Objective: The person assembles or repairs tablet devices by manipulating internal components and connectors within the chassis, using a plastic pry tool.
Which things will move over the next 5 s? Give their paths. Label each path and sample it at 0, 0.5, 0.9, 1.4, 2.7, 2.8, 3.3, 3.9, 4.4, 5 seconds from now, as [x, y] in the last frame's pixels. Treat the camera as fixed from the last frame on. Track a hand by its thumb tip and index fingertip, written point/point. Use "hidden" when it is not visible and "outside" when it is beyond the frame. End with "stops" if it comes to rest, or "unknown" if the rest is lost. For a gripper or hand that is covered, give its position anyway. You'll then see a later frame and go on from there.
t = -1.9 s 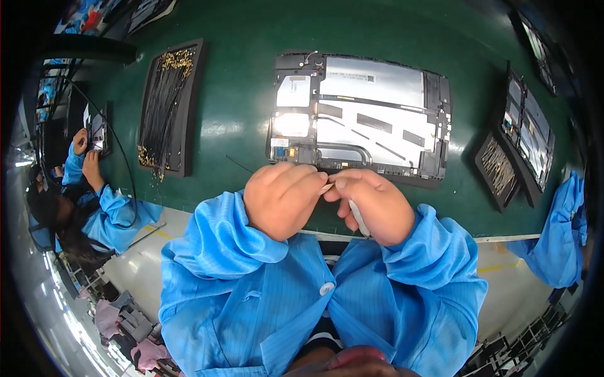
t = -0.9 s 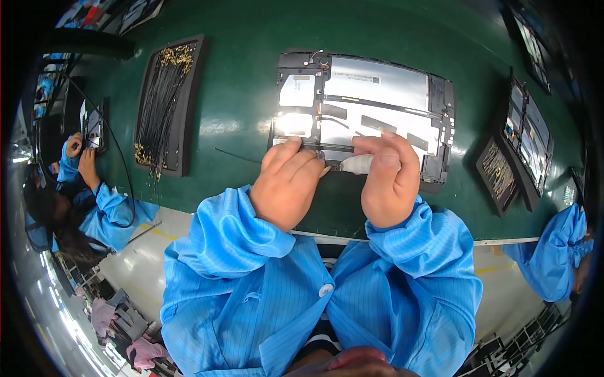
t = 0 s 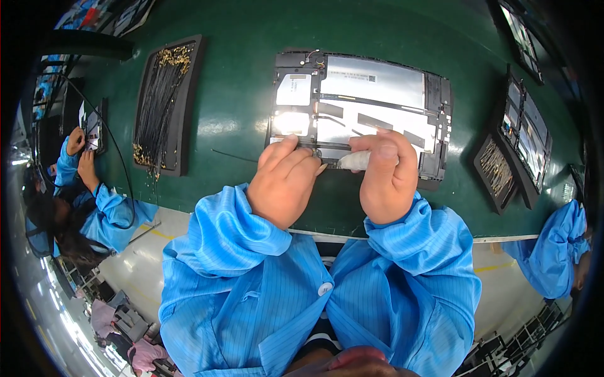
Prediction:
white plastic pry tool: [355, 161] [355, 151] [355, 144] [354, 146] hidden hidden [401, 241] [434, 179] [424, 172] [424, 169]
thin black antenna cable: [255, 161] [254, 160] [273, 159] [308, 188] [306, 89] stops
short gray antenna cable: hidden hidden hidden hidden [498, 183] [501, 188] [312, 200] [337, 163] [340, 162] [336, 157]
left hand: [314, 169]/[315, 160] [311, 174]/[315, 161] [285, 176]/[288, 179] [283, 204]/[287, 196] [264, 154]/[292, 162] [269, 156]/[293, 164] [358, 248]/[372, 235] [373, 175]/[384, 165] [376, 174]/[384, 165] [371, 174]/[380, 162]
right hand: [377, 147]/[373, 132] [323, 163]/[329, 151] [375, 106]/[361, 106] [376, 111]/[359, 105] [494, 187]/[497, 185] [498, 192]/[500, 188] [385, 251]/[378, 216] [457, 169]/[464, 144] [439, 170]/[452, 146] [409, 150]/[408, 142]

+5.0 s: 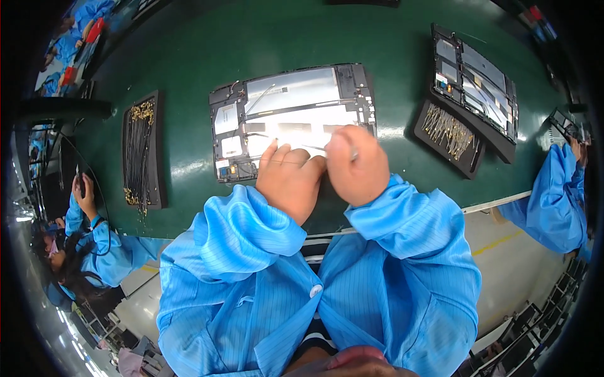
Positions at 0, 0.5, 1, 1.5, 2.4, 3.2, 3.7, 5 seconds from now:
white plastic pry tool: [353, 154] [353, 155] [351, 155] [363, 168] [385, 194] [305, 29] [268, 34] [308, 232]
open tablet chassis: [293, 121] [293, 121] [293, 121] [293, 121] [292, 117] [115, 54] stops
open tablet chassis: [363, 2] [363, 2] [363, 2] [363, 2] [363, 2] outside outside [256, 133]
left hand: [315, 173]/[320, 160] [318, 167]/[320, 157] [317, 168]/[320, 158] [315, 173]/[320, 162] [183, 134]/[195, 130] [229, 129]/[226, 120] [224, 127]/[223, 121] [155, 122]/[150, 126]
right hand: [330, 141]/[332, 134] [369, 136]/[367, 123] [367, 140]/[366, 125] [329, 150]/[332, 142] [366, 136]/[354, 149] outside/[308, 5] outside/[263, 14] [271, 218]/[276, 224]

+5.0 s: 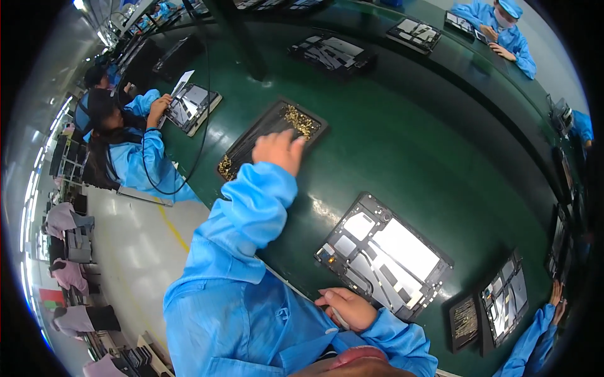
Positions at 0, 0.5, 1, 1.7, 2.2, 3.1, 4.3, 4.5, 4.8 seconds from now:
white plastic pry tool: [339, 318] [341, 313] [361, 296] [365, 303] [368, 308] [387, 272] [382, 270] stops
thin black antenna cable: hidden [283, 126] [336, 245] [344, 275] [326, 248] [318, 240] stops
left hand: [305, 144]/[295, 139] [285, 137]/[280, 140] [323, 255]/[329, 248] [325, 276]/[336, 269] [345, 274]/[354, 270] [346, 264]/[353, 256] stops
right hand: [327, 292]/[318, 293] [331, 287]/[322, 288] [371, 265]/[360, 254] [355, 291]/[345, 288] [377, 282]/[367, 277] [417, 270]/[415, 251] [402, 273]/[401, 258] [400, 273]/[401, 257] [397, 268]/[393, 257]

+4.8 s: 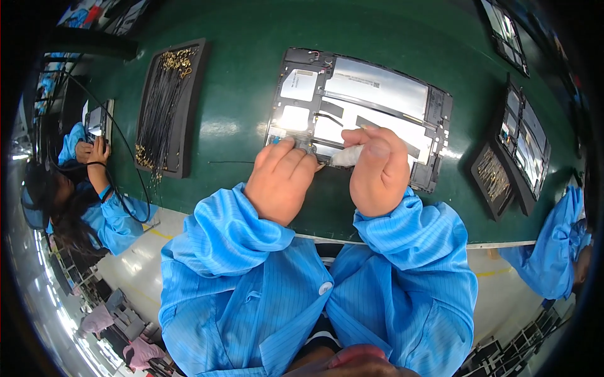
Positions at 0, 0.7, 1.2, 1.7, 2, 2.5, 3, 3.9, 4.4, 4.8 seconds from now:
white plastic pry tool: [348, 156] [347, 142] [349, 141] [345, 148] hidden hidden hidden [429, 189] [417, 180] [406, 191]
thin black antenna cable: [252, 162] [250, 168] [291, 169] [308, 145] [319, 125] [339, 88] stops
short gray antenna cable: hidden hidden hidden hidden hidden [492, 185] [495, 194] [341, 155] stops
left hand: [311, 173]/[312, 156] [300, 176]/[299, 166] [274, 175]/[278, 172] [297, 171]/[303, 171] [296, 167]/[298, 175] [268, 156]/[284, 164] [282, 173]/[288, 170] [365, 177]/[370, 166] [369, 178]/[370, 166] [363, 178]/[369, 165]
right hand: [371, 142]/[360, 131] [359, 102]/[348, 102] [375, 99]/[352, 104] [331, 101]/[328, 97] [304, 127]/[307, 120] [494, 189]/[496, 189] [493, 205]/[491, 203] [460, 173]/[446, 158] [435, 180]/[437, 156] [385, 178]/[393, 171]

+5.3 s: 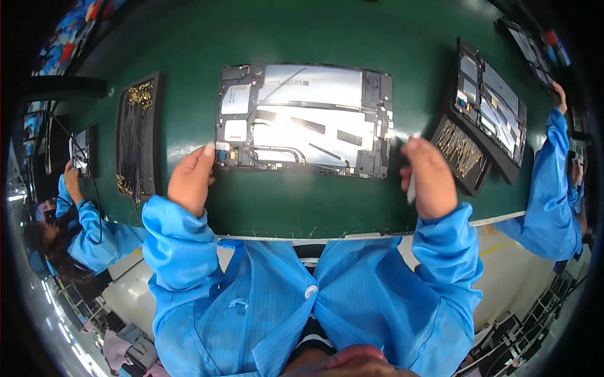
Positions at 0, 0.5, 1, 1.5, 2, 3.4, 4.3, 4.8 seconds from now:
white plastic pry tool: [412, 188] [320, 193] hidden hidden hidden hidden hidden hidden
open tablet chassis: [304, 120] [270, 101] [172, 30] [132, 35] stops
open tablet chassis: outside outside outside outside outside [292, 113] stops
thin black antenna cable: hidden hidden hidden hidden hidden hidden [137, 130] [181, 140]
left hand: [210, 145]/[216, 146] [232, 137]/[261, 131] [150, 38]/[162, 34] outside outside [214, 103]/[210, 104] [130, 139]/[130, 141] [165, 158]/[158, 147]
right hand: [414, 138]/[405, 139] [311, 138]/[303, 169] [421, 206]/[428, 199] [425, 216]/[431, 201] [423, 213]/[430, 200] [374, 148]/[382, 142] [301, 159]/[306, 160] [249, 148]/[257, 132]

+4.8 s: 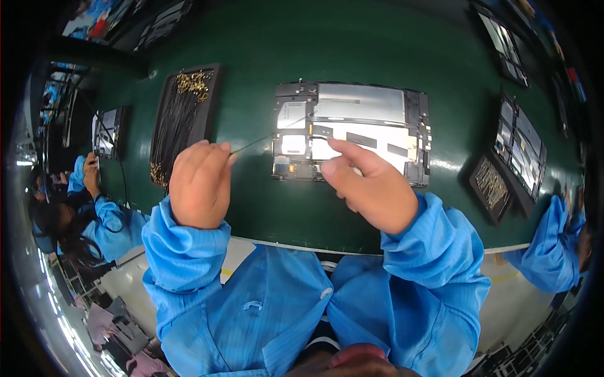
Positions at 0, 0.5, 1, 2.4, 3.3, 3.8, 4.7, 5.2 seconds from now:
white plastic pry tool: hidden hidden [369, 240] [347, 171] stops
thin black antenna cable: [251, 144] [313, 188] [260, 208] [253, 187] [257, 186] [256, 185] [273, 171] [323, 209]
left hand: [227, 160]/[225, 147] [304, 204]/[308, 187] [319, 212]/[325, 199] [315, 187]/[318, 177] [314, 187]/[319, 177] [311, 186]/[314, 179] [265, 159]/[269, 166] [316, 214]/[313, 225]
right hand: [331, 166]/[329, 150] [340, 189]/[330, 195] [343, 205]/[334, 212] [366, 151]/[356, 141] [363, 148]/[352, 145] [314, 177]/[317, 171] [363, 130]/[349, 131] [360, 136]/[349, 135]

